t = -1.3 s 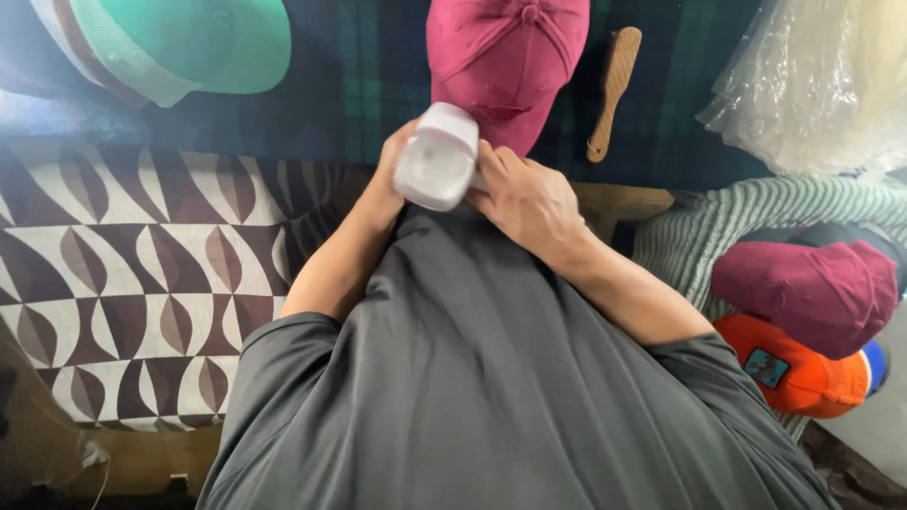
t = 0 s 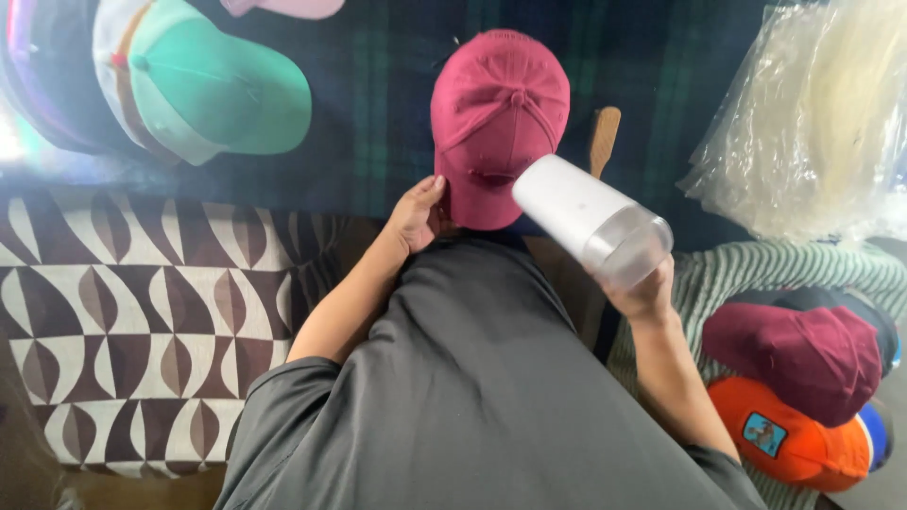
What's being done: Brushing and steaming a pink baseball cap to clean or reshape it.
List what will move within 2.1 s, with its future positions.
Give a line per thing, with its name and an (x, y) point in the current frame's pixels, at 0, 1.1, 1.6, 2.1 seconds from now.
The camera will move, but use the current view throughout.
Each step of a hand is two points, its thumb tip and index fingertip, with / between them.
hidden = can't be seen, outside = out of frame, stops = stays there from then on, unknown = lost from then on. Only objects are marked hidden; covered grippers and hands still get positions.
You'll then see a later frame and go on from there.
white handheld steamer: (588, 220) outside outside (565, 13)
left hand: (442, 179)/(450, 179) (512, 176)/(517, 153) stops
right hand: (587, 246)/(613, 227) (545, 20)/outside (526, 40)/(568, 9) (570, 79)/(597, 24)

